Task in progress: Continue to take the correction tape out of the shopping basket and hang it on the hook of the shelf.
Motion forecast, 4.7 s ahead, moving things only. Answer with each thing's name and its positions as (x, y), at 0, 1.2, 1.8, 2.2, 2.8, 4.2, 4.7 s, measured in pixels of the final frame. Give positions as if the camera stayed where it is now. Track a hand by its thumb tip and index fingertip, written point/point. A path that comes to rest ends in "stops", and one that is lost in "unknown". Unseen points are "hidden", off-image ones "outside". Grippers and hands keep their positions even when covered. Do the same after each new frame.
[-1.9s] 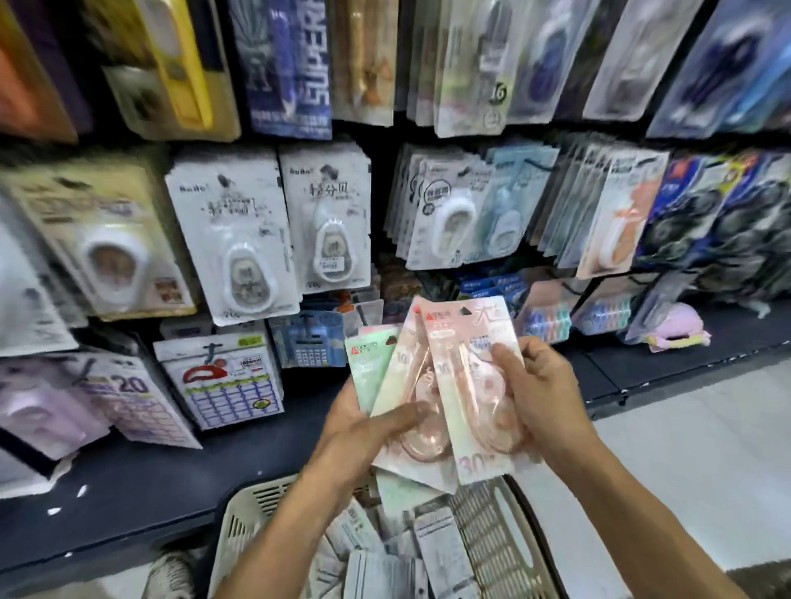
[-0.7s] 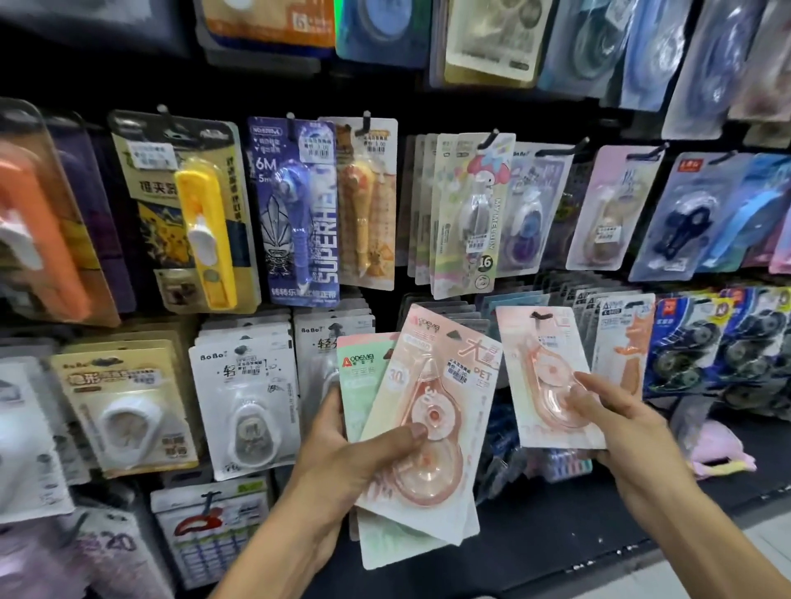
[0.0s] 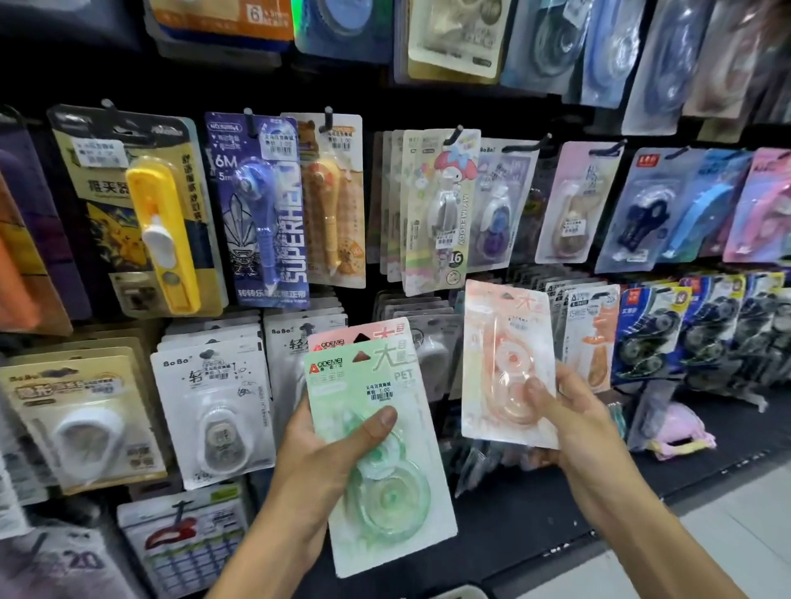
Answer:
green correction tape pack: (381, 451) (507, 373) (512, 362) (532, 330) hidden hidden hidden
pink correction tape pack: (352, 333) (396, 401) (386, 398) (481, 373) (517, 364) hidden hidden
left hand: (401, 439)/(372, 386) (398, 410)/(385, 377) (381, 400)/(371, 371) (390, 389)/(384, 357) (380, 428)/(370, 367) outside outside
right hand: (520, 384)/(523, 363) (520, 383)/(518, 374) (544, 395)/(551, 385) (478, 407)/(490, 370) (532, 385)/(530, 370) outside outside

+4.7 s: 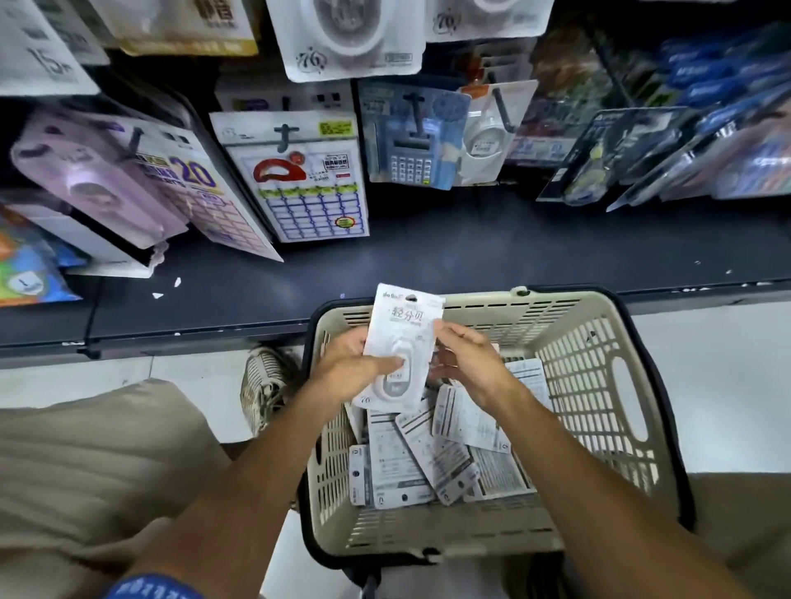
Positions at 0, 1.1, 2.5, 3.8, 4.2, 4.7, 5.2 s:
light blue correction tape pack: hidden hidden hidden (524, 256) outside outside outside
light blue correction tape pack: hidden (381, 412) (376, 461) (469, 181) hidden hidden hidden
small white correction tape pack: hidden hidden (432, 412) (490, 307) hidden hidden hidden
small white correction tape pack: hidden hidden (373, 404) (419, 245) outside outside outside
left hand: (399, 369)/(395, 346) (398, 401)/(348, 351) (420, 386)/(398, 387) (524, 281)/(499, 225) unknown
right hand: (432, 330)/(425, 335) (483, 438)/(471, 388) (472, 414)/(468, 416) (531, 308)/(570, 189) outside outside outside

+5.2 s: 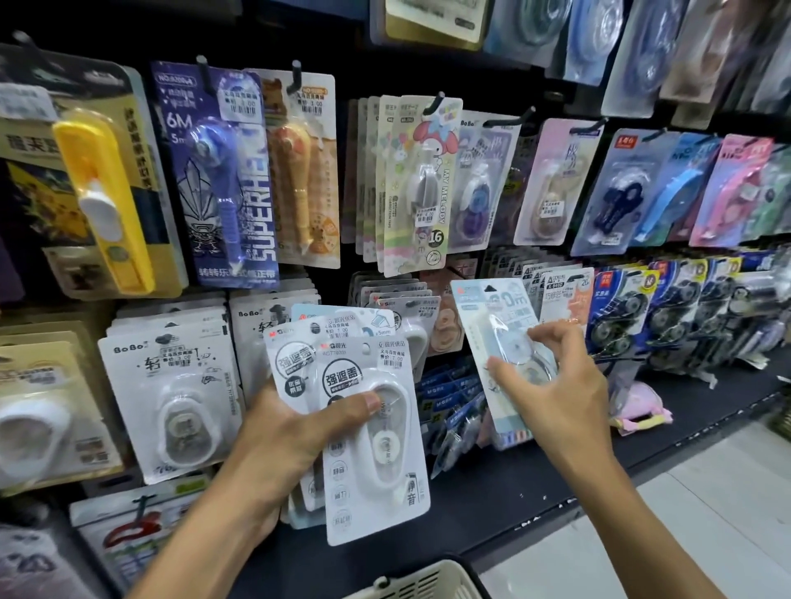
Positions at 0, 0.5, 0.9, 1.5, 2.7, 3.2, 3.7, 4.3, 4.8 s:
light blue correction tape pack: (507, 352) (480, 325) (462, 306) stops
light blue correction tape pack: (346, 317) (339, 320) (356, 394) (351, 373) (333, 390) (283, 447) (196, 560) (281, 486) (295, 374)
small white correction tape pack: (373, 438) (371, 427) (419, 368) (400, 341) hidden hidden hidden hidden hidden
small white correction tape pack: (297, 383) (301, 388) (307, 419) (311, 410) (405, 339) (405, 339) (405, 339) (405, 339) hidden
small white correction tape pack: hidden hidden hidden hidden hidden (255, 573) (250, 564) (309, 559) (427, 355)
left hand: (371, 418)/(356, 371) (374, 402)/(358, 368) (344, 429)/(323, 377) (346, 415)/(325, 376) (350, 403)/(308, 363) (276, 516)/(251, 442) (178, 597)/(170, 514) (251, 541)/(241, 441) (305, 397)/(267, 341)
right hand: (494, 360)/(532, 338) (384, 427)/(384, 403) (428, 376)/(428, 352) (352, 407)/(370, 381) (333, 438)/(344, 406) (340, 541)/(333, 535) (285, 570)/(253, 537) (357, 558)/(361, 544) (444, 375)/(441, 369)

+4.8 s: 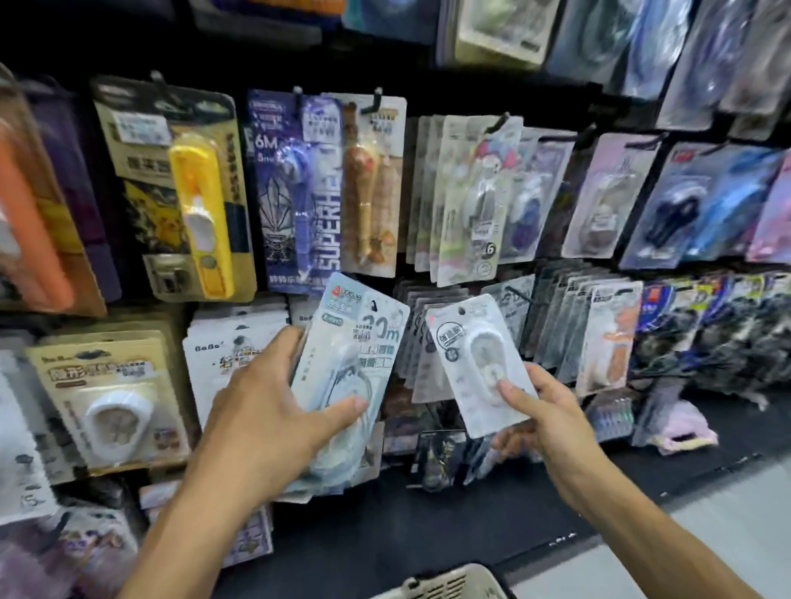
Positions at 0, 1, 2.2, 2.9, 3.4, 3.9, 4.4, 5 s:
white BoBo correction tape pack: hidden (400, 400) (360, 398) (342, 372) stops
light blue correction tape pack: (346, 377) (491, 347) (497, 325) stops
small white correction tape pack: (482, 364) hidden (428, 326) stops
left hand: (371, 400)/(338, 345) (414, 395)/(396, 352) (262, 356)/(263, 341) outside outside outside outside outside
right hand: (495, 384)/(491, 379) (511, 383)/(510, 366) (364, 420)/(363, 382) outside outside outside outside outside

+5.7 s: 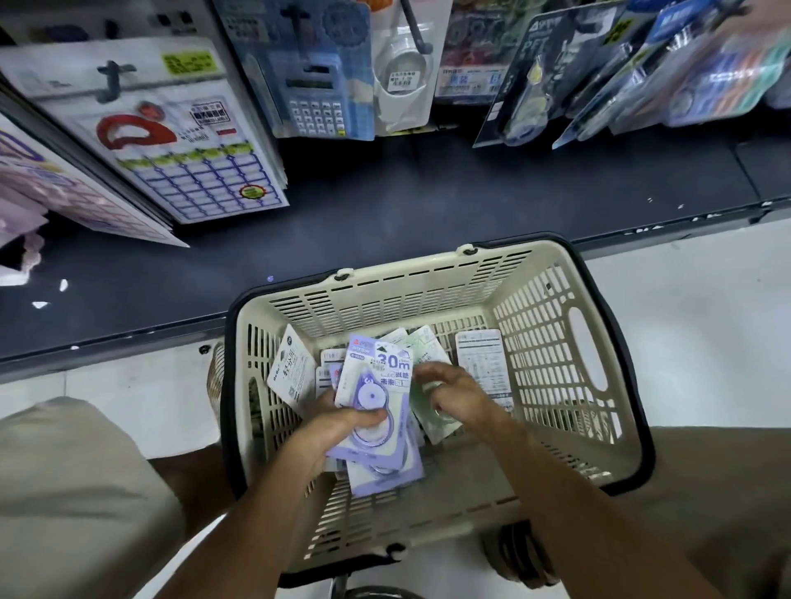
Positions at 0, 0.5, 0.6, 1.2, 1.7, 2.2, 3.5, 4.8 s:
purple correction tape pack: (386, 467) (359, 458) (366, 460) (357, 468) (343, 473) hidden hidden hidden
purple correction tape pack: (373, 401) (356, 390) (366, 390) hidden hidden hidden hidden outside
green correction tape pack: (431, 389) (448, 375) (419, 382) (353, 399) (345, 389) (528, 172) hidden hidden
purple correction tape pack: hidden hidden hidden (405, 363) (439, 357) hidden hidden hidden
left hand: (388, 425)/(371, 400) (366, 405)/(343, 378) (371, 398)/(355, 381) (373, 405)/(355, 393) (377, 396)/(359, 374) (594, 203)/(569, 149) unknown
right hand: (433, 391)/(411, 376) (430, 387)/(449, 357) (414, 397)/(428, 368) (416, 384)/(417, 378) (481, 359)/(475, 355) unknown

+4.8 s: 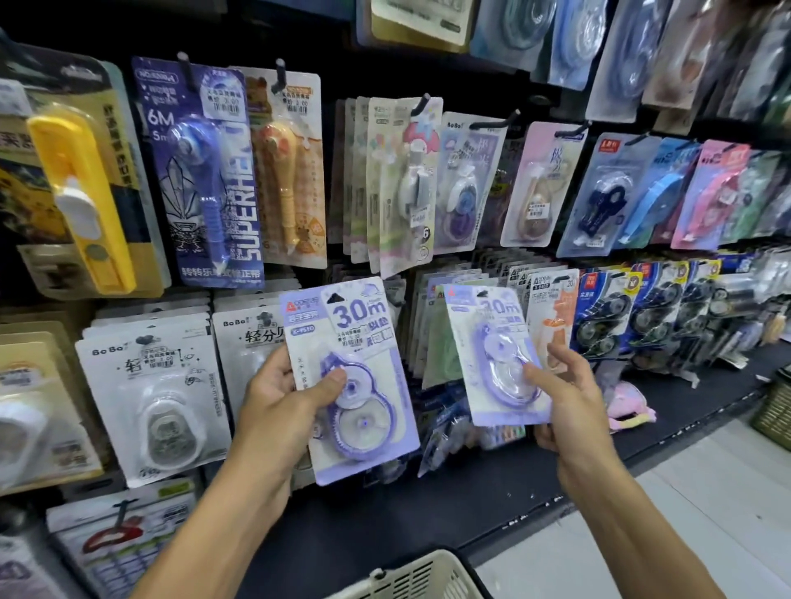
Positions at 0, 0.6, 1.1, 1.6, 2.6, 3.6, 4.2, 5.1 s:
purple correction tape pack: (350, 380) (443, 347) (490, 354) (476, 339) hidden hidden hidden (456, 376)
purple correction tape pack: (498, 354) hidden hidden (452, 312) hidden hidden hidden hidden
left hand: (341, 379)/(334, 344) (362, 377)/(363, 349) (335, 410)/(318, 346) (324, 404)/(325, 355) outside outside outside outside
right hand: (520, 367)/(531, 350) (451, 379)/(458, 349) (513, 381)/(510, 367) (496, 377)/(501, 373) outside outside outside outside

